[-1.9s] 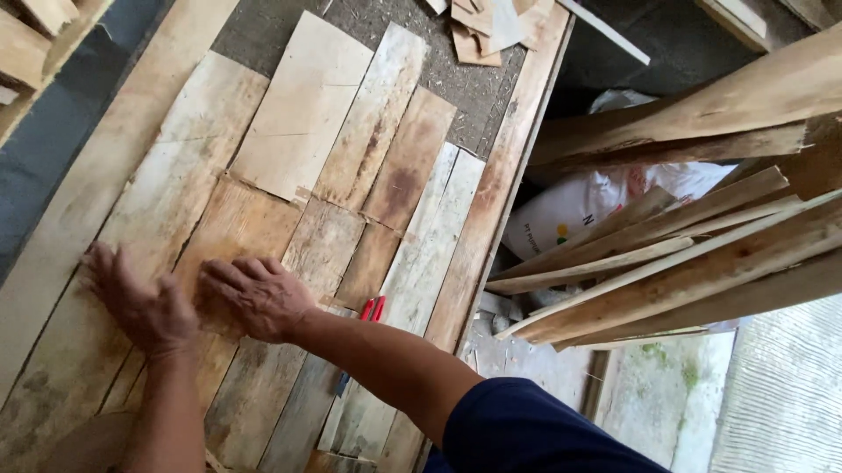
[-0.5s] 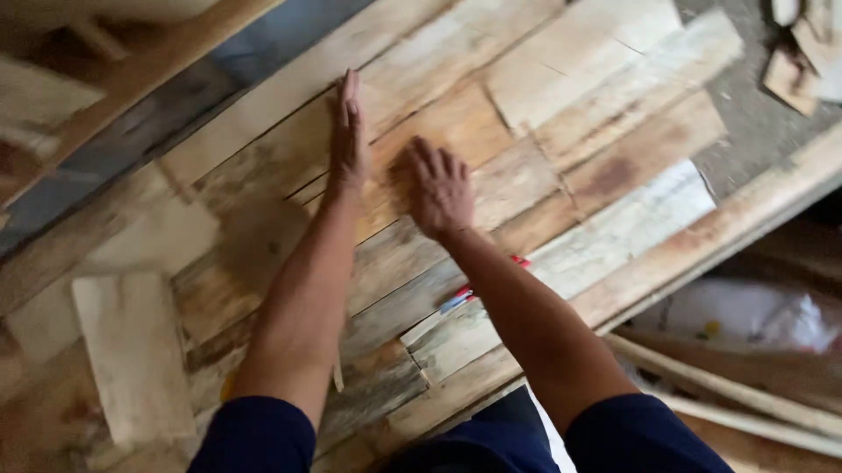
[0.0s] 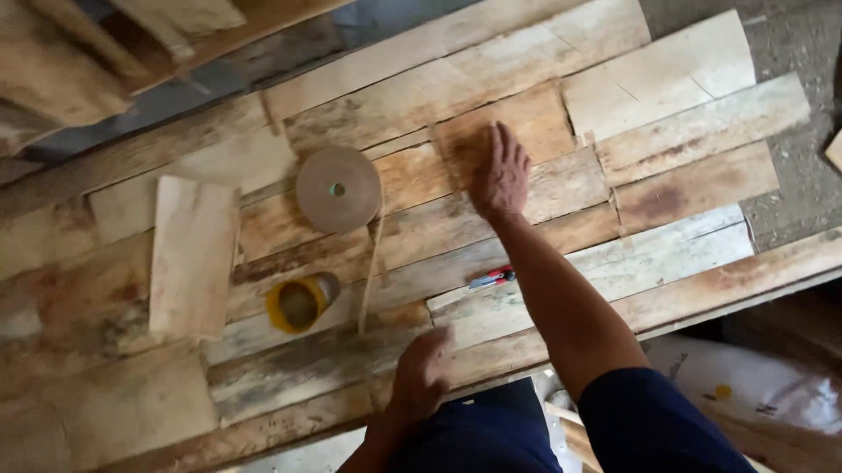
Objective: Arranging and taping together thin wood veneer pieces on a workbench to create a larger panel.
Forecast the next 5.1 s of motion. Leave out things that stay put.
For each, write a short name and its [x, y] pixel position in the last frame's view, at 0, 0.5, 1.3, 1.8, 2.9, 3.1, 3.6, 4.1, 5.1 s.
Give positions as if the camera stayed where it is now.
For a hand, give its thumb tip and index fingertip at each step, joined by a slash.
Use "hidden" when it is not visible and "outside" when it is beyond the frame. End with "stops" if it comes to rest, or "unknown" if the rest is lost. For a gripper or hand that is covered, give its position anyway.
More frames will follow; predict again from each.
red utility knife: [501, 276] [501, 276] [501, 276] [501, 276] [512, 264] [534, 210] [527, 182] [526, 168] [534, 183]
left hand: [450, 374]/[446, 331] [288, 433]/[291, 430] [377, 407]/[389, 403] [407, 415]/[413, 377] [434, 402]/[404, 376] [437, 402]/[415, 363] [447, 412]/[424, 357] [448, 408]/[427, 352] [450, 405]/[429, 355]
right hand: [482, 170]/[497, 121] [503, 176]/[512, 147] [389, 400]/[380, 387] [419, 379]/[413, 368] [522, 274]/[520, 268] [533, 237]/[531, 243] [518, 217]/[525, 208] [515, 196]/[521, 190] [523, 215]/[531, 208]

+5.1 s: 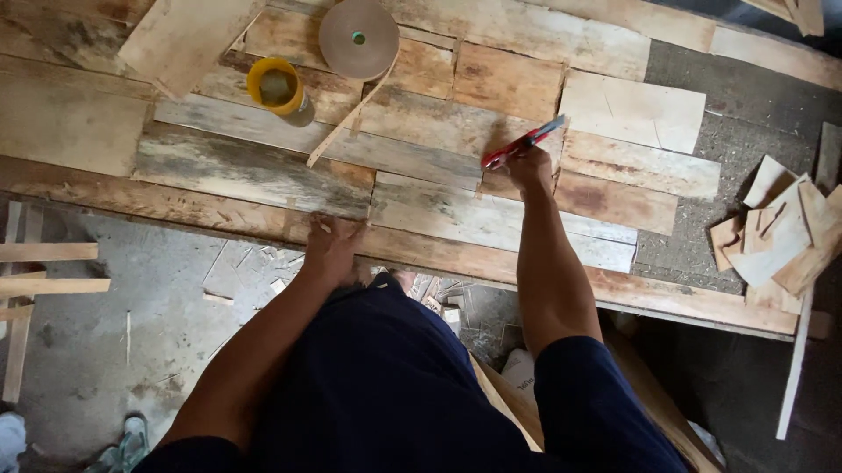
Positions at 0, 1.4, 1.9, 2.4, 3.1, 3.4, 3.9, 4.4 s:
red utility knife: [524, 142] [515, 173] [482, 178] [411, 178] [403, 193] [443, 210] [456, 190] [456, 190]
left hand: [361, 272]/[367, 221] [366, 273]/[368, 218] [367, 279]/[367, 215] [354, 267]/[345, 216] [253, 222]/[248, 229] [250, 222]/[249, 221] [262, 229]/[252, 237] [281, 260]/[277, 260]
right hand: [504, 156]/[512, 157] [496, 183]/[500, 179] [464, 193]/[470, 187] [397, 196]/[403, 190] [403, 210]/[412, 205] [441, 220]/[450, 219] [461, 210]/[476, 205] [402, 235]/[407, 226]

